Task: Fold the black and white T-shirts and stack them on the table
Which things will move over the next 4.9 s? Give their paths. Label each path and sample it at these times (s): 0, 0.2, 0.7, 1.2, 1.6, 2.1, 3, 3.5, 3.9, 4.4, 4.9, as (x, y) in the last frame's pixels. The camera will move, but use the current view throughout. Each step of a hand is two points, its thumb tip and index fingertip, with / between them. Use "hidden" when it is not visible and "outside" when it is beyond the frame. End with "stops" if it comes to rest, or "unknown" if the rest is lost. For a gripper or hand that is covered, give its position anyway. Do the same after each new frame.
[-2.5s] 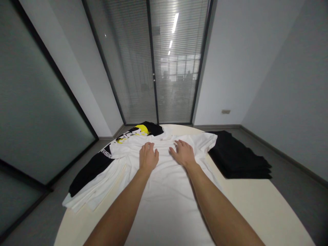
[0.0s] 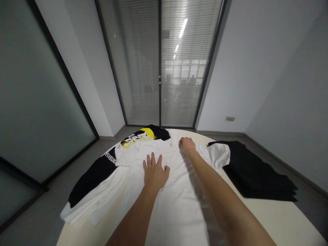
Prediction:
white T-shirt: (170, 189) (171, 189) (169, 191) (172, 193) (173, 196) (175, 198) stops
right hand: (182, 142)/(181, 141) (173, 140)/(174, 141) (162, 139)/(162, 141) (180, 143)/(180, 141) (181, 153)/(185, 147) (214, 145)/(215, 138) (221, 151)/(224, 144) (224, 146)/(224, 139) (215, 142)/(214, 139) (204, 158)/(200, 154) unknown

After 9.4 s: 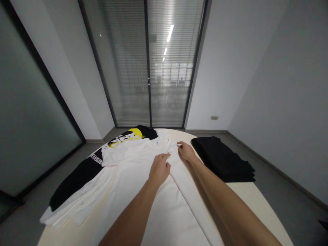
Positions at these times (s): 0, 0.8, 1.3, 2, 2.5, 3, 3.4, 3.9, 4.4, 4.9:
white T-shirt: (158, 188) (157, 185) (156, 185) (157, 184) (157, 183) (157, 185) (158, 191) (159, 199) (158, 201) (155, 200)
left hand: (167, 163)/(170, 155) (168, 162)/(168, 154) (168, 163)/(168, 155) (168, 163)/(168, 155) (168, 163)/(167, 153) (168, 163)/(167, 154) (168, 163)/(166, 154) (170, 184)/(177, 184) (182, 206)/(187, 207) (186, 243)/(191, 243)
right hand: (180, 148)/(177, 144) (176, 143)/(173, 142) (176, 144)/(174, 143) (172, 138)/(170, 138) (169, 140)/(166, 140) (170, 142)/(167, 140) (175, 157)/(171, 157) (180, 170)/(174, 162) stops

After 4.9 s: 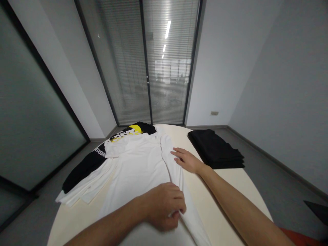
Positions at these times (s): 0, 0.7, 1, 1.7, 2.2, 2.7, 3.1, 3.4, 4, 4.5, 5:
white T-shirt: (152, 184) (151, 184) (151, 184) (151, 180) (151, 176) (154, 170) (155, 170) (154, 174) (153, 180) (151, 180) (152, 182)
left hand: (177, 215)/(181, 214) outside (183, 228)/(186, 213) (133, 142)/(133, 141) (136, 136)/(136, 138) (140, 132)/(141, 126) (143, 133)/(145, 130) (162, 150)/(164, 149) (171, 185)/(173, 187) (169, 190)/(172, 190) (189, 244)/(189, 228)
right hand: (175, 159)/(170, 153) (175, 159)/(170, 152) (175, 159)/(170, 153) (168, 141)/(166, 138) (170, 140)/(167, 136) (172, 134)/(172, 127) (169, 138)/(169, 132) (169, 142)/(168, 141) (168, 150)/(166, 150) (168, 151)/(164, 148) (175, 162)/(171, 155)

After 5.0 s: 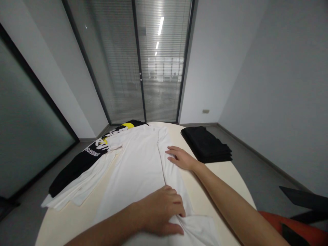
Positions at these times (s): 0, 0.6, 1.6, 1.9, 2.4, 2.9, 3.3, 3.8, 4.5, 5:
left hand: (183, 234)/(183, 219) outside (162, 218)/(167, 218) (164, 204)/(165, 199) (158, 207)/(163, 209) (176, 244)/(186, 221) outside (175, 231)/(180, 223) (169, 228)/(169, 228) (163, 229)/(164, 228)
right hand: (169, 158)/(166, 152) (169, 158)/(166, 152) (164, 155)/(160, 155) (162, 149)/(161, 147) (158, 142)/(159, 143) (167, 149)/(166, 147) (169, 151)/(167, 148) stops

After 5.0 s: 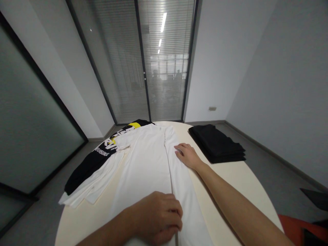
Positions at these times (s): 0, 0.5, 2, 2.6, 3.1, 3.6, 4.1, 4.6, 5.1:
white T-shirt: (155, 178) (155, 179) (157, 178) (171, 183) (176, 184) (170, 175) stops
left hand: (177, 231)/(178, 231) (176, 241)/(177, 240) (186, 242)/(190, 196) outside/(216, 206) (210, 214)/(198, 185) (166, 168)/(162, 156) (165, 164)/(162, 153) (131, 152)/(130, 151) (128, 155)/(128, 158)
right hand: (177, 152)/(174, 147) (172, 155)/(168, 153) (167, 157)/(167, 149) (180, 163)/(177, 153) (184, 157)/(181, 156) unknown

